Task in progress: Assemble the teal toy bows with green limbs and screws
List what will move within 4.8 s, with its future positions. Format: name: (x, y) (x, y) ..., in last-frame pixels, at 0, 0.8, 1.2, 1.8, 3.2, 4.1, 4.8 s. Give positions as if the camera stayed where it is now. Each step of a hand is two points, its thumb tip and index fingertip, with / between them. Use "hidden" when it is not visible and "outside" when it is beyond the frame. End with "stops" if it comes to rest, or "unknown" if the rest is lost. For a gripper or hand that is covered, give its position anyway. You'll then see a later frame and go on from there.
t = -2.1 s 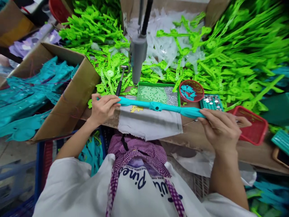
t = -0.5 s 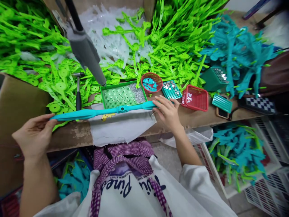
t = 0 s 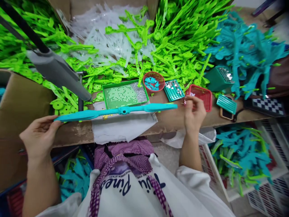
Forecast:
teal toy bow with green limbs: (124, 110) (150, 142) outside (81, 214) hidden hidden hidden
teal bow half shell: hidden hidden hidden hidden hidden (46, 111) (103, 96)
left hand: (63, 122)/(57, 117) (78, 163)/(72, 162) outside outside (7, 204)/outside (59, 139)/(40, 133) (125, 119)/(110, 107)

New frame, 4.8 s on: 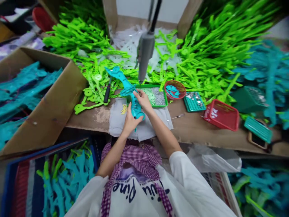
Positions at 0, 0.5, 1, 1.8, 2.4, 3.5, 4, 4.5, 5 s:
teal bow half shell: (128, 90) (139, 93) (139, 92) (140, 93) stops
left hand: (142, 117)/(131, 102) (145, 119)/(139, 106) stops
right hand: (132, 92)/(133, 92) (197, 98)/(194, 98) (191, 98)/(190, 97) (191, 100)/(191, 100) (191, 100)/(190, 100) (145, 108)/(142, 109) (157, 103)/(156, 99) (146, 108)/(143, 108) (146, 108)/(143, 104)

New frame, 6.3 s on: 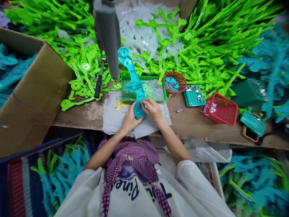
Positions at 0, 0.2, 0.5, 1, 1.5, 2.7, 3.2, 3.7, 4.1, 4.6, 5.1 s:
teal bow half shell: (135, 87) (136, 88) (136, 87) (145, 93) (148, 116) (129, 115) stops
thin LED wire string: hidden hidden (103, 90) (128, 110) (126, 108) (96, 141) (103, 109) (138, 120) (139, 116) (139, 127) (137, 129)
left hand: (142, 117)/(137, 101) (142, 117)/(136, 101) (141, 117)/(137, 102) (139, 132)/(129, 114) (118, 96)/(109, 91) (101, 146)/(101, 147) (107, 117)/(98, 110) (142, 128)/(141, 126) (139, 126)/(138, 125) (138, 129)/(140, 130) (118, 130)/(118, 126)
right hand: (141, 103)/(139, 103) (141, 105)/(138, 104) (143, 110)/(137, 104) (148, 103)/(146, 100) (154, 125)/(152, 122) (142, 114)/(137, 109) (145, 125)/(145, 127) (142, 118)/(144, 122) (147, 110)/(151, 109) (142, 128)/(138, 128) (163, 126)/(162, 126)

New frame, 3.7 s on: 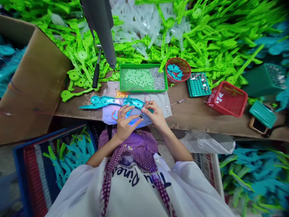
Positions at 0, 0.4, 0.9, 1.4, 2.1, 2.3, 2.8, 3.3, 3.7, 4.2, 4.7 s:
thin LED wire string: (135, 110) (137, 106) (137, 117) (134, 119) (122, 122) (122, 119) (127, 121) (126, 117) (129, 118) (134, 124) (147, 122)
left hand: (140, 118)/(139, 116) (137, 116)/(137, 115) (136, 119)/(138, 120) (116, 119)/(116, 116) (118, 117)/(115, 113) (117, 117)/(116, 113) (126, 130)/(125, 123) (95, 110)/(94, 108) (80, 108)/(77, 109) (109, 103)/(107, 103) (92, 103)/(90, 104)
right hand: (140, 108)/(143, 112) (145, 100)/(149, 98) (139, 117)/(136, 118) (162, 116)/(161, 117) (122, 127)/(119, 122) (122, 126)/(119, 124) (123, 123)/(127, 114) (156, 120)/(157, 113) (180, 125)/(183, 121) (158, 130)/(155, 125) (204, 129)/(210, 127)

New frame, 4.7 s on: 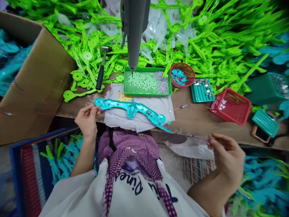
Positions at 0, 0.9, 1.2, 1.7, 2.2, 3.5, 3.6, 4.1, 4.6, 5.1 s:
thin LED wire string: (151, 127) (146, 133) (133, 133) (134, 114) (135, 116) (133, 116) (132, 115) (132, 113) (129, 106) (131, 106)
left hand: (95, 105)/(93, 106) (142, 128)/(142, 126) (131, 128)/(129, 127) (126, 113)/(122, 109) (127, 112)/(119, 114) (130, 116)/(121, 111) (129, 116)/(121, 111) (129, 115)/(122, 111) (125, 107)/(128, 106) (124, 109)/(125, 110)
right hand: (208, 136)/(215, 134) (156, 140)/(162, 120) (134, 133)/(131, 135) (138, 113)/(137, 115) (141, 116)/(140, 120) (136, 116)/(135, 117) (135, 115)/(134, 117) (137, 112)/(134, 114) (134, 112)/(132, 107) (136, 116)/(136, 110)

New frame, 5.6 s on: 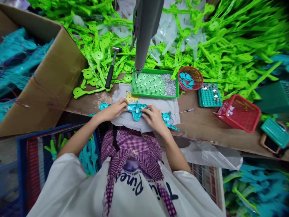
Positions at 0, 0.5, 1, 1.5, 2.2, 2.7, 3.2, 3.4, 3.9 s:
teal bow half shell: (137, 110) (136, 111) (138, 108) (138, 108) (143, 109) (146, 112) (152, 112) (150, 114) (150, 113)
thin LED wire string: (136, 107) (136, 108) (130, 104) (125, 101) (117, 104) (116, 109) hidden hidden hidden
left hand: (126, 110)/(126, 111) (126, 108)/(126, 110) (110, 104)/(112, 103) (104, 99)/(103, 100) (87, 99)/(89, 96) (90, 110)/(93, 110) (99, 106)/(100, 104) (95, 94)/(96, 90) (101, 87)/(103, 86)
right hand: (142, 114)/(139, 111) (141, 115)/(139, 113) (147, 110)/(145, 110) (143, 107)/(141, 108) (160, 119)/(165, 109) (162, 120)/(165, 113) (167, 123)/(171, 115) (163, 122)/(166, 112) (137, 122)/(133, 120)

